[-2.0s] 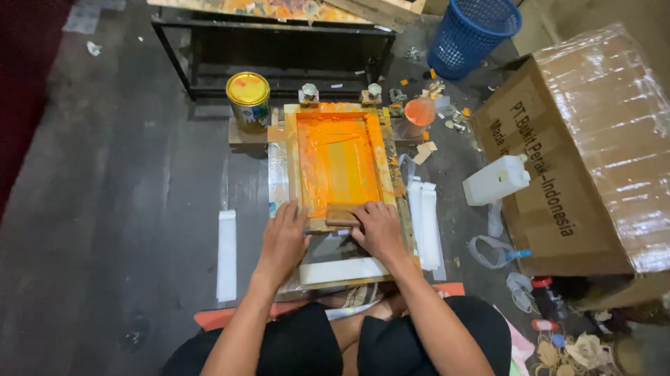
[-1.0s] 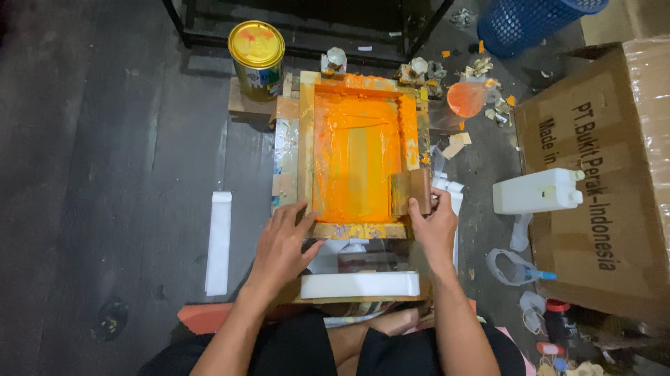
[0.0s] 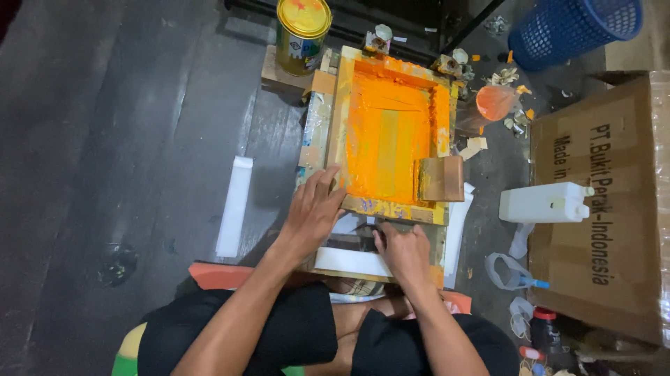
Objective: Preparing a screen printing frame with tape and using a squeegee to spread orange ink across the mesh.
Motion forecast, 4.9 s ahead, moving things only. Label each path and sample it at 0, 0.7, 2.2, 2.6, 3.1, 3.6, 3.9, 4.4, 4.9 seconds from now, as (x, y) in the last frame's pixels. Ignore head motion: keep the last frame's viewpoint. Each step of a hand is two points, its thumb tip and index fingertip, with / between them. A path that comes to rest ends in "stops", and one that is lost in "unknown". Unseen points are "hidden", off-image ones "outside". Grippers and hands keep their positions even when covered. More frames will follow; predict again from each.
white fabric strip: hidden (367, 248) (246, 192) (256, 182) (257, 175) (244, 190) (236, 199) stops
left hand: (344, 208)/(343, 193) (342, 200)/(339, 194) (242, 196)/(245, 194) (259, 193)/(235, 184) (257, 189)/(246, 178) (265, 167)/(249, 152) (308, 240)/(308, 223) (330, 261)/(333, 236) (334, 251)/(334, 243)
right hand: (378, 234)/(384, 232) (375, 298)/(378, 294) (257, 164)/(255, 159) (265, 154)/(261, 148) (259, 158)/(258, 150) (344, 233)/(339, 222) (418, 264)/(416, 252) (377, 252)/(381, 253) (378, 255)/(379, 240)

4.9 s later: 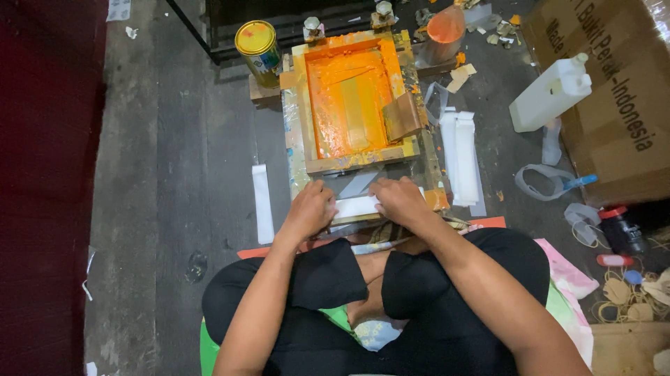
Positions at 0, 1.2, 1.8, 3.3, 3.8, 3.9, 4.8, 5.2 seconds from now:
white fabric strip: (356, 207) (369, 176) (348, 187) (358, 172) (357, 170) (357, 170) (358, 169) (364, 168)
left hand: (332, 211)/(329, 204) (324, 182)/(323, 170) (334, 168)/(326, 154) (335, 168)/(328, 152) (336, 168)/(328, 153) (335, 169)/(328, 153) (336, 170)/(329, 154) (337, 166)/(332, 143)
right hand: (378, 207)/(374, 193) (412, 190)/(407, 190) (379, 222)/(374, 222) (361, 185)/(359, 172) (360, 189)/(358, 170) (359, 190)/(358, 170) (359, 190)/(357, 170) (382, 159)/(384, 151)

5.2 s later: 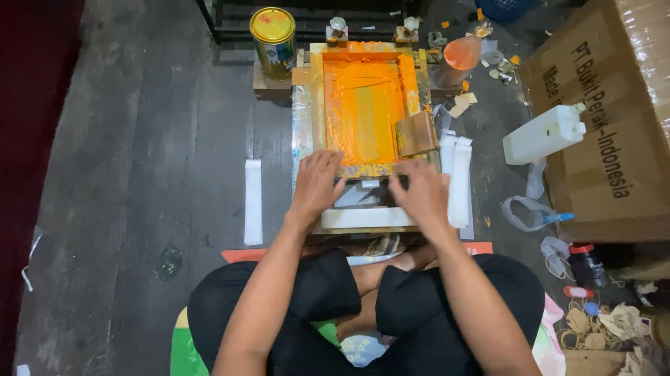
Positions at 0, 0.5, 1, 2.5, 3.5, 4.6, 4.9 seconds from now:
wooden squeegee: (416, 135) (414, 129) (373, 132) (368, 146) (368, 169) (362, 119) (361, 108)
left hand: (344, 178)/(342, 153) (333, 161)/(328, 148) (363, 141)/(366, 115) (361, 150)/(358, 149) (360, 173)/(363, 173) (357, 118)/(360, 115) (357, 106)/(359, 101)
right hand: (393, 177)/(395, 169) (409, 139)/(428, 129) (382, 143)/(376, 129) (385, 159)/(373, 146) (381, 173)/(375, 171) (371, 125)/(360, 112) (370, 111)/(359, 99)

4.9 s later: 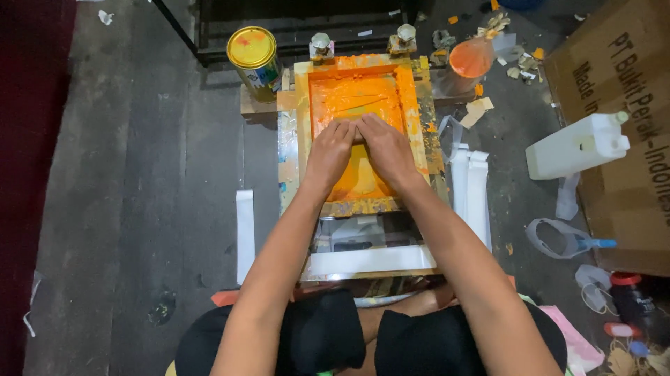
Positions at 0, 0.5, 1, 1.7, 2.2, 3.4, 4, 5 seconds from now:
wooden squeegee: (357, 133) (361, 148) (368, 178) (371, 201) (369, 196) (369, 193) (360, 157) (361, 164)
left hand: (352, 131)/(354, 126) (352, 150)/(355, 148) (356, 181)/(357, 179) (360, 202)/(363, 203) (367, 215)/(368, 212) (363, 214)/(368, 196) (355, 161)/(358, 152) (351, 163)/(355, 162)
right hand: (367, 136)/(355, 123) (371, 150)/(363, 153) (384, 188)/(369, 182) (382, 207)/(373, 203) (381, 211)/(380, 211) (379, 215)/(374, 208) (371, 169)/(361, 153) (369, 171)/(363, 166)

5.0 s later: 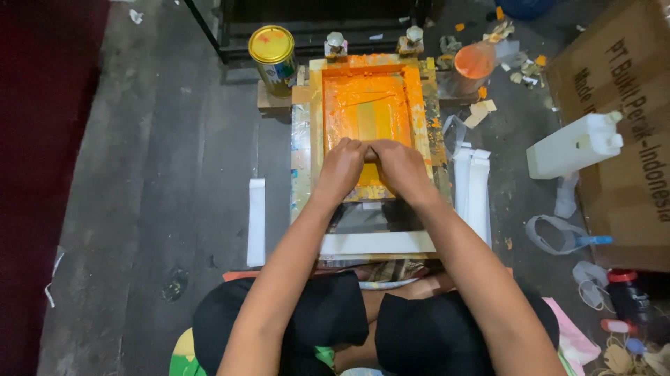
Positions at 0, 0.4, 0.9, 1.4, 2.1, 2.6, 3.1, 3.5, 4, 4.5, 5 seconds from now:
wooden squeegee: (370, 153) (372, 178) (373, 196) (373, 189) (375, 184) (375, 181) (371, 172) (370, 139) (367, 130) (371, 155) (372, 182)
left hand: (361, 152)/(364, 151) (361, 184)/(363, 182) (361, 195)/(365, 196) (368, 206)/(372, 198) (366, 207)/(373, 192) (364, 207)/(371, 188) (362, 184)/(371, 167) (361, 146)/(367, 131) (358, 133)/(363, 120) (358, 158)/(363, 156) (359, 185)/(364, 183)
right hand: (378, 158)/(372, 154) (388, 189)/(379, 187) (388, 204)/(376, 200) (386, 205)/(378, 199) (384, 207)/(377, 192) (382, 210)/(377, 188) (385, 190)/(376, 170) (385, 154)/(374, 132) (383, 140)/(370, 122) (383, 164)/(375, 154) (387, 194)/(384, 192)

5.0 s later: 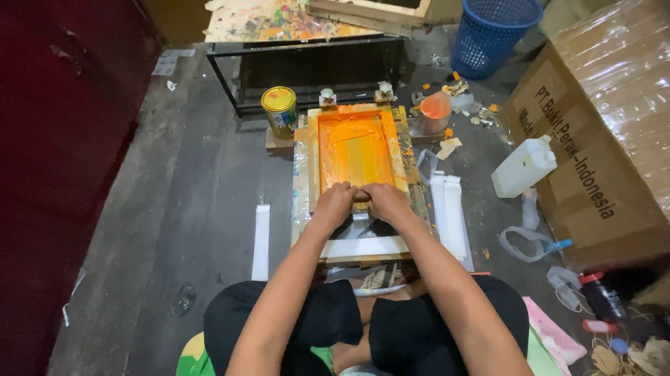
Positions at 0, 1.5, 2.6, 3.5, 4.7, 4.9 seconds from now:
wooden squeegee: (359, 194) (358, 192) (354, 186) (353, 151) (360, 199) (360, 202)
left hand: (349, 198)/(353, 196) (353, 216)/(357, 201) (347, 192)/(351, 183) (347, 156)/(350, 145) (352, 204)/(353, 201) (354, 207)/(355, 204)
right hand: (372, 201)/(369, 200) (368, 201)/(367, 205) (364, 200)/(364, 193) (357, 154)/(356, 149) (373, 203)/(364, 199) (374, 207)/(364, 201)

